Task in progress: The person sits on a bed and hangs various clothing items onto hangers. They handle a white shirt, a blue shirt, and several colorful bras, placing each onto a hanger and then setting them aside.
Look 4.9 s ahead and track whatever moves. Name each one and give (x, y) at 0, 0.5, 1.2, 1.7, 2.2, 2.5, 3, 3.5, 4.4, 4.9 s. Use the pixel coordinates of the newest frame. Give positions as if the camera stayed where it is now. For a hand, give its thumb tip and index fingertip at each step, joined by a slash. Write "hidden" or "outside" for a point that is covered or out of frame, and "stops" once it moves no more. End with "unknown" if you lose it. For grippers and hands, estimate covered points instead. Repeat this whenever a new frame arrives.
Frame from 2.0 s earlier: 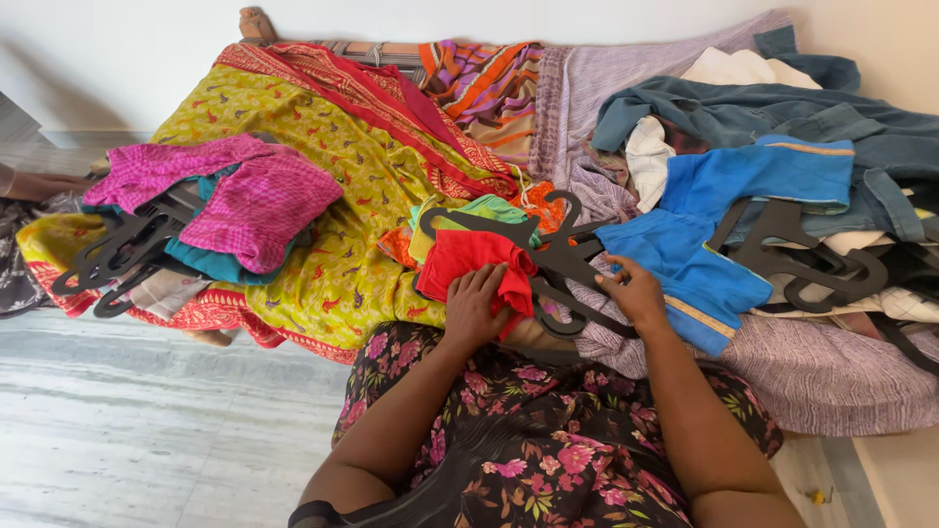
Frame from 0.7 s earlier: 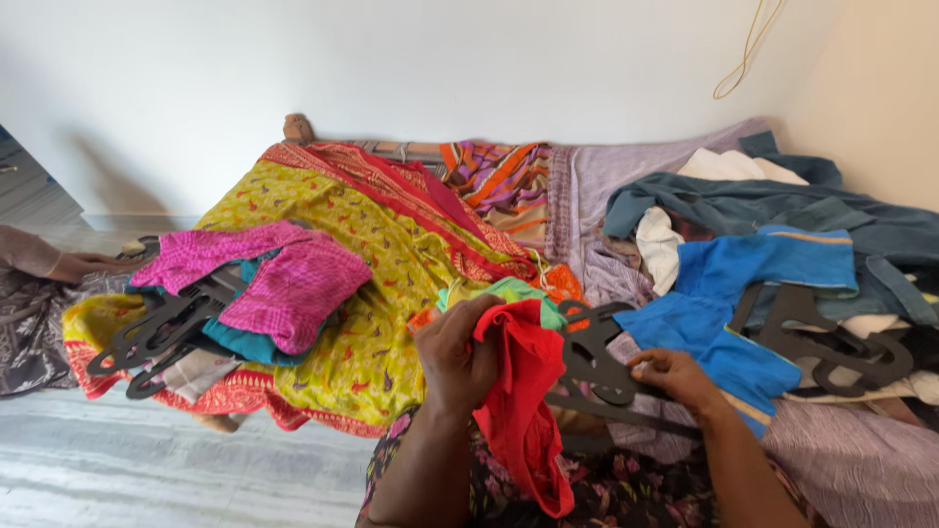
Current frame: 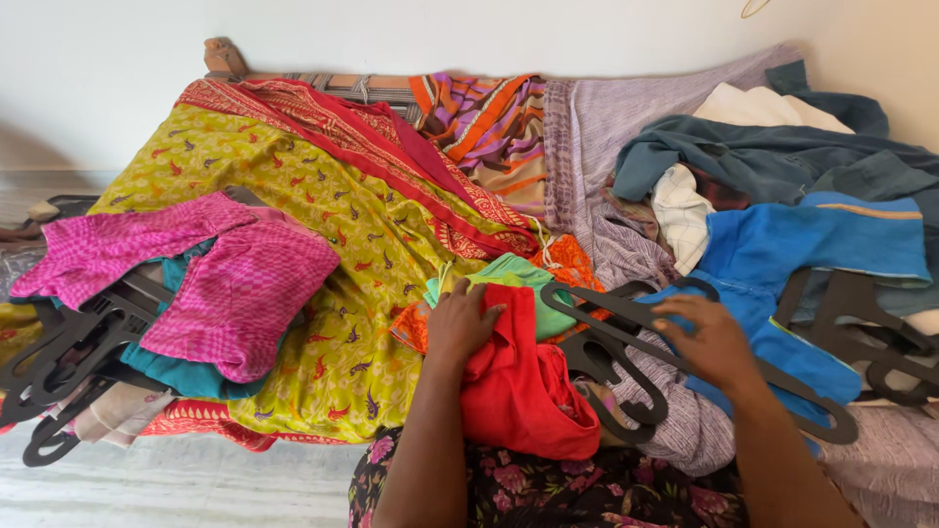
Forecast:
red blouse: (521, 384) (520, 397) (536, 376) (648, 407) (606, 398) (594, 405) stops
black plastic hanger: (690, 340) (699, 317) (699, 317) (699, 317) (699, 317) (665, 310) (722, 266) (722, 313) (652, 318) (651, 308)
left hand: (498, 306)/(483, 287) (523, 349)/(531, 340) (469, 299)/(465, 296) (400, 382)/(374, 381) (486, 289)/(493, 268) (518, 311)/(502, 284) (485, 320)/(461, 311) (481, 319)/(480, 308) (488, 323)/(494, 311) (493, 315)/(501, 300)
right hand: (658, 328)/(658, 311) (553, 336)/(551, 304) (619, 341)/(604, 327) (904, 397)/(883, 375) (726, 317)/(724, 296) (664, 333)/(671, 292) (741, 295)/(804, 224) (741, 328)/(760, 257) (677, 329)/(669, 270) (677, 324)/(681, 265)

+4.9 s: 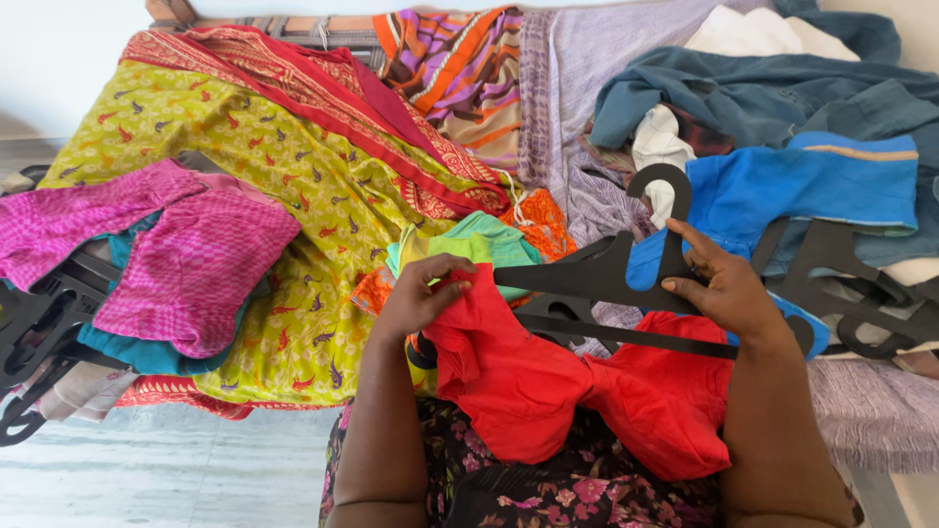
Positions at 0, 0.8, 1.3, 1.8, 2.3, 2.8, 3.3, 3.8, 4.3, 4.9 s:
red blouse: (572, 378) (582, 377) (589, 374) (553, 365) (546, 357) (545, 360) (539, 351) (549, 332) (555, 330) (569, 334)
black plastic hanger: (624, 286) (636, 286) (631, 284) (546, 240) (541, 234) (544, 238) (534, 236) (536, 246) (550, 263) (569, 257)
left hand: (463, 290)/(471, 274) (480, 276)/(488, 265) (524, 292)/(527, 266) (454, 276)/(444, 262) (442, 275)/(429, 259) (446, 278)/(435, 261) (433, 281)/(419, 263) (429, 288)/(415, 269) (433, 301)/(424, 278) (441, 289)/(427, 269)
right hand: (664, 291)/(671, 225) (663, 282)/(683, 221) (662, 284)/(678, 236) (740, 271)/(747, 269) (664, 280)/(653, 272) (636, 285)/(641, 277) (660, 270)/(660, 266) (726, 240)/(733, 232) (738, 224)/(748, 218) (774, 233)/(765, 215)

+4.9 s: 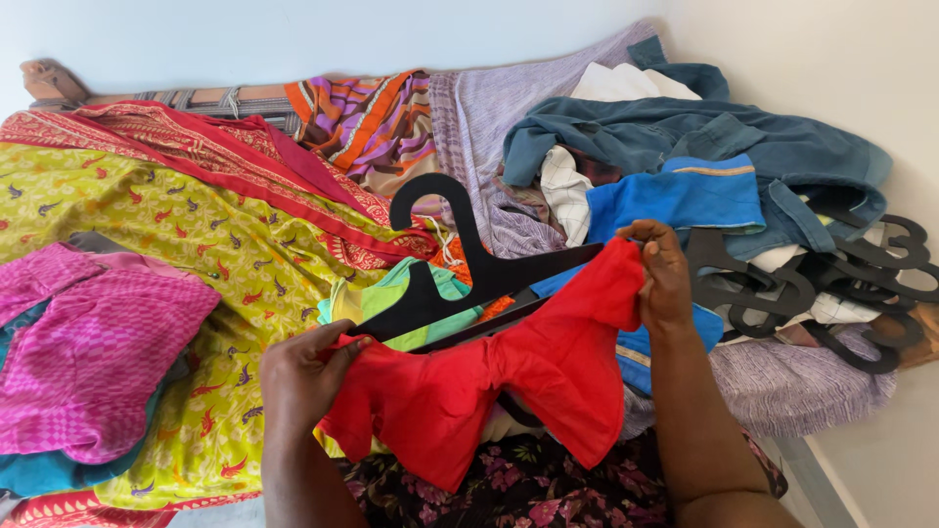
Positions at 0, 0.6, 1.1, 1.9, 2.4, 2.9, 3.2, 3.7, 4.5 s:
red blouse: (491, 367) (470, 384) (479, 372) (482, 372) (491, 390) (484, 398) (486, 393) (477, 394) (487, 371)
black plastic hanger: (469, 293) (457, 277) (462, 293) (465, 314) (499, 330) (465, 262) (467, 266) (468, 283) (471, 288)
left hand: (362, 342)/(345, 324) (354, 331)/(335, 314) (355, 345)/(341, 326) (347, 360)/(346, 334) (389, 356)/(385, 339) (372, 329)/(354, 312) (369, 335)/(353, 315) (363, 347)/(349, 327) (359, 348)/(348, 327)
right hand: (645, 251)/(636, 236) (580, 322)/(571, 295) (607, 286)/(606, 278) (632, 274)/(623, 262) (589, 310)/(577, 307) (662, 254)/(717, 214) (598, 277)/(599, 257) (566, 335)/(557, 324) (644, 265)/(641, 259)

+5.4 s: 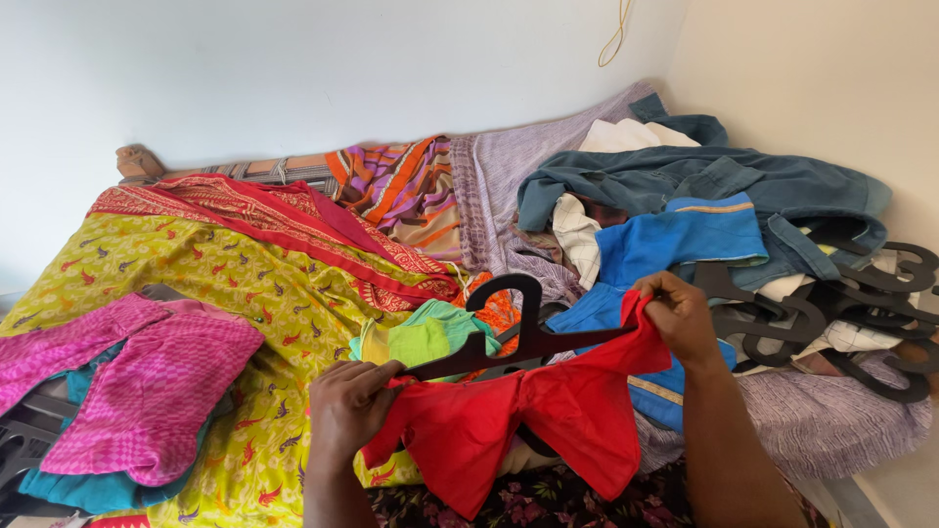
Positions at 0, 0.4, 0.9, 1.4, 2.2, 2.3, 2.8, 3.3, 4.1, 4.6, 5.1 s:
red blouse: (514, 403) (518, 412) (530, 389) (549, 417) (537, 506) (544, 480) (531, 413) (563, 399) (539, 504) (380, 310) (116, 365)
black plastic hanger: (514, 349) (538, 354) (507, 317) (514, 364) outside outside (741, 435) (756, 338) (599, 511) (279, 258) outside
left hand: (396, 388)/(397, 366) (434, 381)/(434, 363) (416, 363)/(404, 346) (404, 390)/(387, 374) (407, 395)/(400, 371) (390, 362)/(393, 333) (334, 396)/(210, 373) (433, 389)/(431, 378) (441, 450)/(434, 425) (254, 330)/(261, 320) (111, 408)/(85, 398)
right hand: (648, 302)/(643, 299) (604, 327)/(590, 321) (681, 281)/(723, 242) (713, 281)/(736, 255) (626, 284)/(629, 252) (608, 233)/(602, 227) (746, 72)/(689, 110) outside/(780, 68) (596, 282)/(581, 293) (700, 337)/(692, 312) (741, 365)/(735, 360)

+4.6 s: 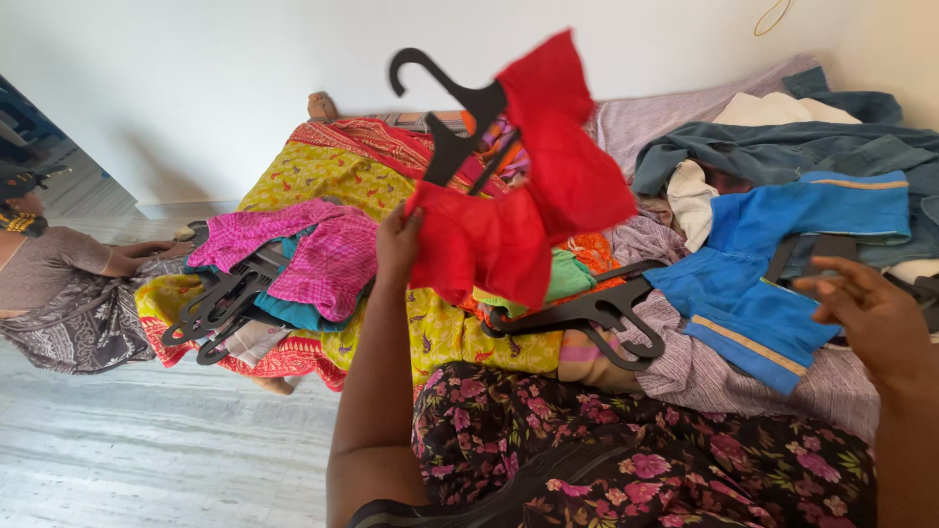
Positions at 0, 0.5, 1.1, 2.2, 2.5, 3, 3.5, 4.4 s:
red blouse: (516, 213) (320, 222) (322, 230) stops
black plastic hanger: (467, 139) (251, 258) (261, 262) stops
black plastic hanger: (590, 311) (590, 311) (592, 315) (590, 322) (598, 322) (598, 326) (595, 331) (578, 330)
black plastic hanger: (822, 252) (822, 252) (822, 252) (822, 252) (822, 252) (822, 252) (822, 252) (771, 206)
left hand: (419, 211)/(424, 206) (311, 254)/(295, 244) (506, 311)/(502, 293) (489, 327)/(498, 308) (486, 326)/(496, 312) (489, 326)/(490, 310) (514, 340)/(505, 306) (493, 315)/(483, 290)
right hand: (819, 287)/(816, 265) (860, 331)/(855, 329) (642, 349)/(646, 334) (623, 390)/(615, 363) (626, 365)/(614, 350) (592, 393)/(586, 379) (838, 284)/(884, 268) (856, 179)/(840, 176)

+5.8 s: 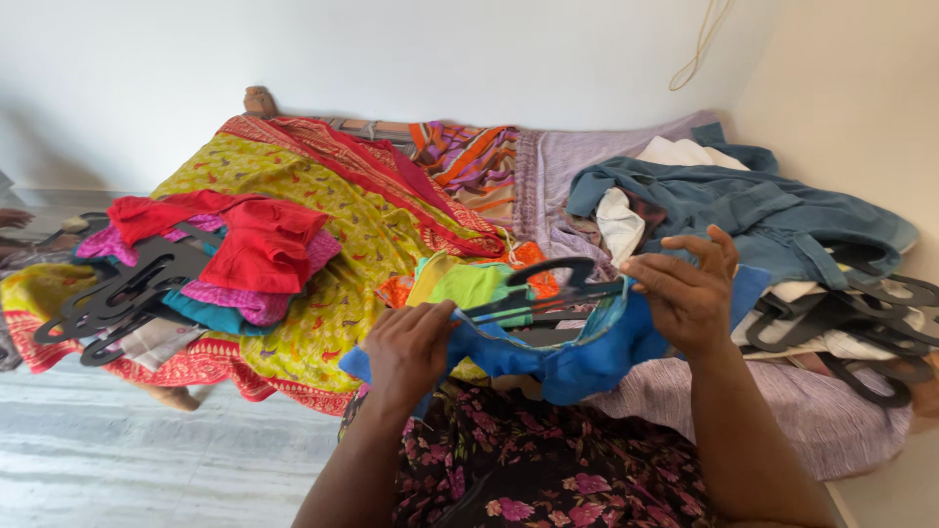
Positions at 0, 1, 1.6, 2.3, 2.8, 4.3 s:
black plastic hanger: hidden (512, 348) (512, 348) (520, 341) (513, 334) (511, 251)
blue blouse with gold trim: (565, 359) (242, 212) (251, 216) stops
black plastic hanger: (550, 298) (164, 243) (182, 242) stops
green and lime blouse: (467, 286) (467, 286) (467, 286) (467, 286) (467, 286) (524, 354)
left hand: (455, 321)/(452, 305) (187, 247)/(186, 251) (245, 247)/(202, 253) (496, 382)/(509, 337) (477, 342)/(479, 324) (465, 299)/(464, 285)
right hand: (635, 277)/(625, 267) (626, 354)/(624, 344) (629, 356)/(629, 349) (636, 354)/(636, 346) (635, 354)/(634, 346) (586, 351)/(573, 331)

